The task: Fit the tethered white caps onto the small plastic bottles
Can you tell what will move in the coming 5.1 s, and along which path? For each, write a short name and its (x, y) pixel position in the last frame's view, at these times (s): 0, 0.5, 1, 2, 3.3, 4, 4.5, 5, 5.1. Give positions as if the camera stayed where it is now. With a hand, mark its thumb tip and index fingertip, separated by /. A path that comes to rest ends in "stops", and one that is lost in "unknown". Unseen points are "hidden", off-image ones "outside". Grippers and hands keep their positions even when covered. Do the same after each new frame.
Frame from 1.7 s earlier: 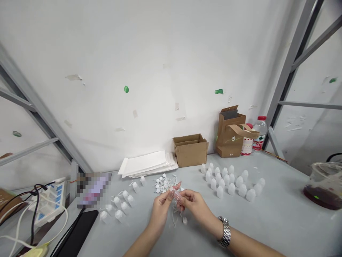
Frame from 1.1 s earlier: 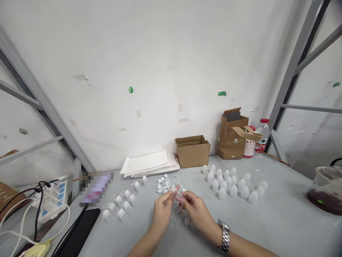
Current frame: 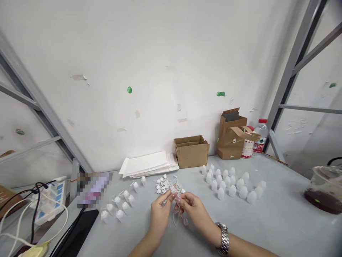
small translucent plastic bottle: (178, 198) (178, 198) (179, 188) (177, 198) (177, 195) stops
white tethered cap: hidden hidden (160, 196) (169, 190) stops
left hand: (174, 193)/(174, 189) (174, 192)/(177, 192) (167, 200)/(164, 196) (167, 187)/(167, 186) (168, 187)/(169, 182) (168, 188)/(169, 182) (168, 187)/(170, 183) stops
right hand: (177, 197)/(176, 203) (175, 199)/(176, 203) (180, 191)/(180, 196) (177, 203)/(179, 201) (177, 196)/(179, 200) (178, 193)/(178, 202) (179, 193)/(178, 199) (181, 190)/(177, 205) (179, 193)/(178, 200)

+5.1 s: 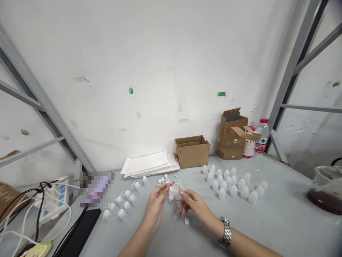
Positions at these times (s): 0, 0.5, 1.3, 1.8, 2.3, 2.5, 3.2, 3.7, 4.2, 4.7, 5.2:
small translucent plastic bottle: (177, 193) (177, 194) (183, 187) (184, 185) (178, 198) stops
white tethered cap: (172, 190) (172, 191) (177, 181) (177, 180) (170, 193) stops
left hand: (169, 187)/(170, 185) (169, 187)/(170, 187) (174, 190)/(174, 192) (166, 184)/(166, 182) (162, 184)/(161, 180) (163, 184)/(161, 181) (159, 183)/(160, 180) (162, 186)/(162, 181) stops
right hand: (180, 192)/(179, 200) (179, 193)/(179, 202) (184, 189)/(185, 192) (185, 189)/(185, 190) (179, 203)/(181, 202) stops

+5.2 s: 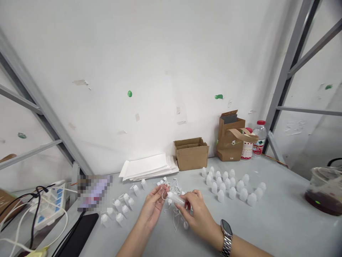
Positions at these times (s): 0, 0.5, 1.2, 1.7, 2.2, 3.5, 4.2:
small translucent plastic bottle: (177, 199) (178, 199) (178, 199) (178, 199) (178, 200) (152, 190) (150, 189)
white tethered cap: (170, 194) (170, 195) (171, 195) (170, 195) (171, 195) (153, 185) (150, 186)
left hand: (163, 189)/(163, 185) (164, 188)/(164, 186) (166, 189)/(165, 187) (167, 189)/(165, 187) (168, 190)/(167, 189) (159, 186)/(155, 178) (150, 187)/(145, 178)
right hand: (179, 204)/(180, 204) (180, 204)/(181, 205) (181, 204)/(181, 205) (180, 204)/(181, 206) (180, 204)/(180, 207) (179, 200)/(176, 191) (178, 203)/(175, 198)

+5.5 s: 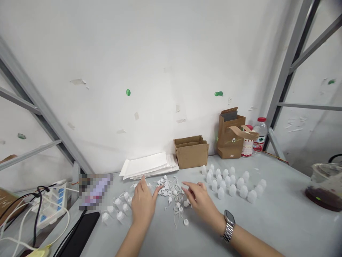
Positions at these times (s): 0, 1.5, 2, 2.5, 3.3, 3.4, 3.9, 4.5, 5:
small translucent plastic bottle: hidden (191, 186) (185, 188) (178, 203) (177, 197) (177, 197) (177, 203) (178, 198) (175, 200)
white cap tether: hidden (172, 204) (167, 187) (167, 185) (171, 189) (171, 189) (173, 193) stops
left hand: (160, 185)/(144, 176) (172, 203)/(174, 206) (166, 187)/(168, 184) (166, 186)/(168, 183) (172, 191)/(175, 192) (172, 191)/(175, 191) (173, 192)/(178, 191) stops
right hand: (186, 188)/(182, 184) (194, 188)/(189, 185) (185, 192)/(183, 187) (178, 208)/(177, 204) (176, 202)/(177, 200) (175, 201)/(176, 202) (178, 199)/(177, 211) (178, 202)/(178, 201) (174, 199)/(176, 207)

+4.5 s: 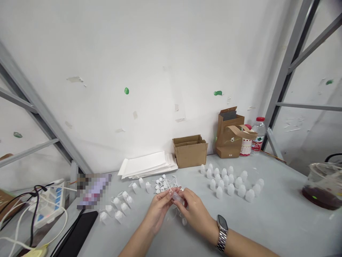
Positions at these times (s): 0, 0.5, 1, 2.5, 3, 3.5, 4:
white cap tether: (172, 192) (171, 193) (171, 190) (171, 191) (162, 182) (172, 191) (170, 191)
left hand: (173, 191)/(178, 189) (171, 191)/(177, 189) (170, 189)/(176, 186) (174, 192)/(179, 187) (156, 181)/(160, 177) (171, 190)/(177, 187) (171, 191)/(176, 188)
right hand: (176, 201)/(176, 201) (172, 198)/(174, 207) (176, 202)/(177, 203) (174, 196)/(176, 201) (172, 200)/(174, 210) stops

